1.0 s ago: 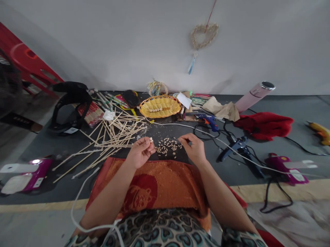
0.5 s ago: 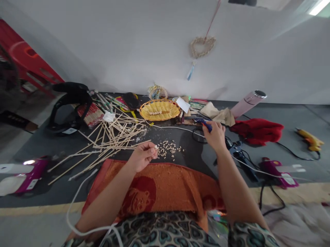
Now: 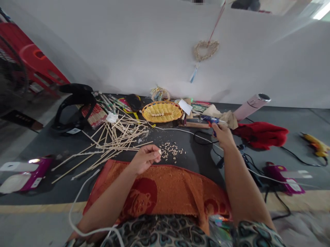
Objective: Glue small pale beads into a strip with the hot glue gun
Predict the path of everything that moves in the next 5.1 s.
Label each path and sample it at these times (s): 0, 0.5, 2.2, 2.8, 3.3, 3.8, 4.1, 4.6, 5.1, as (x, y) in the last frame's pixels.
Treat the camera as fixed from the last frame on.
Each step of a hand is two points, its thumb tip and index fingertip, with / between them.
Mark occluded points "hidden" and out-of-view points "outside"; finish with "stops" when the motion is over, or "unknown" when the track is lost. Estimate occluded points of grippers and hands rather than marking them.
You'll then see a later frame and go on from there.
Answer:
blue hot glue gun: (211, 121) (187, 147) (187, 148) (206, 123) (209, 125) stops
small pale bead strip: (159, 151) (159, 149) (160, 148) (155, 144) (154, 143) (155, 144) (160, 148) (164, 153) (165, 154)
small pale bead: hidden hidden hidden hidden hidden hidden (169, 147) (167, 154) (167, 155)
left hand: (159, 153)/(159, 153) (159, 151)/(159, 152) (159, 149)/(158, 151) (155, 145)/(154, 148) (152, 145)/(151, 147) (154, 146)/(153, 149) (159, 150)/(159, 151) (164, 155)/(163, 155) (164, 156)/(163, 156)
right hand: (214, 123)/(212, 127) (190, 155)/(185, 155) (190, 156)/(186, 155) (208, 122)/(207, 129) (187, 137)/(185, 134) (171, 149)/(171, 151) (172, 147)/(170, 149) (169, 154)/(168, 155) (170, 154)/(168, 156)

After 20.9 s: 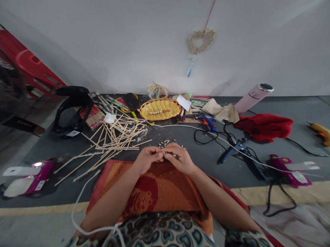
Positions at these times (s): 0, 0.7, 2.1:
left hand: (164, 154)/(162, 157) (164, 154)/(166, 154) (162, 151)/(164, 149)

